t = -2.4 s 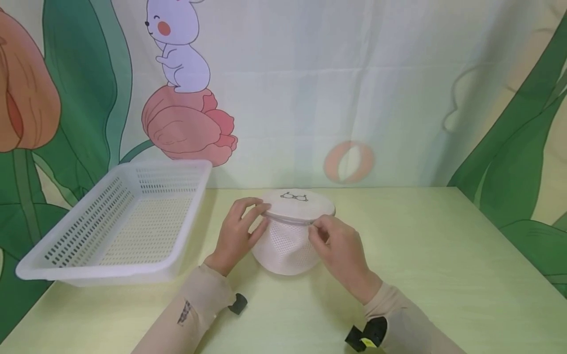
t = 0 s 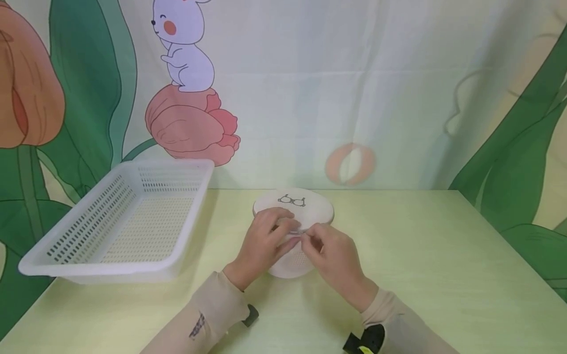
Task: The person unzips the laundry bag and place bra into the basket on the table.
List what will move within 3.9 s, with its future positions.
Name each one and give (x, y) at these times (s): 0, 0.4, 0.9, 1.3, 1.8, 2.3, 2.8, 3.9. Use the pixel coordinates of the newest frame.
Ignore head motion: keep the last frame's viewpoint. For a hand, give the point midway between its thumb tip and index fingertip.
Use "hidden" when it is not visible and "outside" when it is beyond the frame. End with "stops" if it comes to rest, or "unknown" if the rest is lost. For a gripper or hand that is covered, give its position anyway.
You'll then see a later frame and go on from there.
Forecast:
left hand: (298, 227) (294, 228) (293, 228) (291, 227) (290, 225) (288, 224) (284, 222) (279, 219)

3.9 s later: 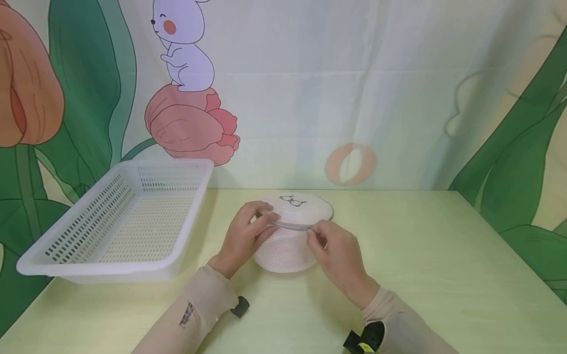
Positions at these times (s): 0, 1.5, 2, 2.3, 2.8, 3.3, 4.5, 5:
left hand: (278, 219) (273, 216) (271, 215) (272, 215) (280, 216) (297, 223) (296, 225) (292, 226)

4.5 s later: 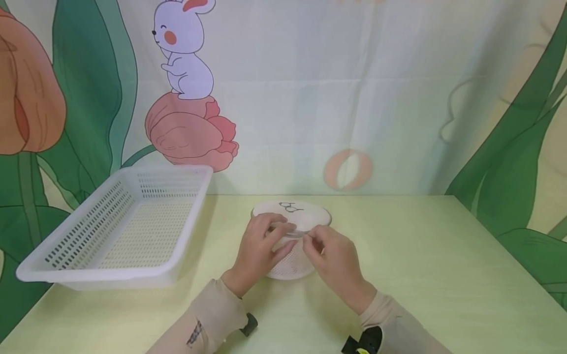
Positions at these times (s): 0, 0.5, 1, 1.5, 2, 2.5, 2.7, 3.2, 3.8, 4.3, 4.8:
left hand: (294, 229) (290, 230) (289, 230) (287, 229) (285, 227) (281, 226) (280, 225) (278, 224) (274, 221) stops

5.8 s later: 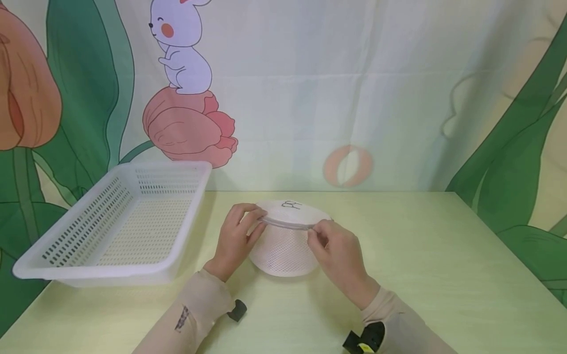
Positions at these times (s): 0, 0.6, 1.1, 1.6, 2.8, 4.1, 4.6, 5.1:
left hand: (267, 215) (277, 216) (288, 222) (287, 225) (281, 223) (275, 220) stops

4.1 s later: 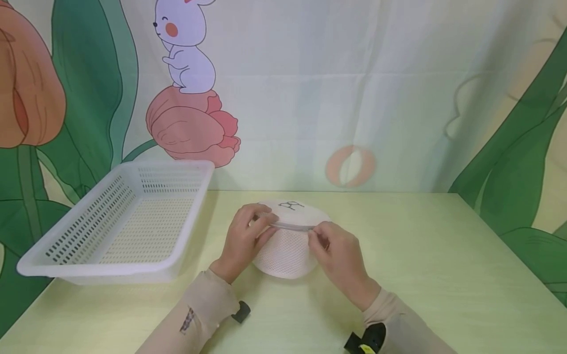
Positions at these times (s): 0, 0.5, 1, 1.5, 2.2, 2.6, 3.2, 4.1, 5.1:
left hand: (277, 220) (276, 219) (275, 219) (275, 218) (272, 217) (271, 216) (269, 216) (270, 214) (292, 219)

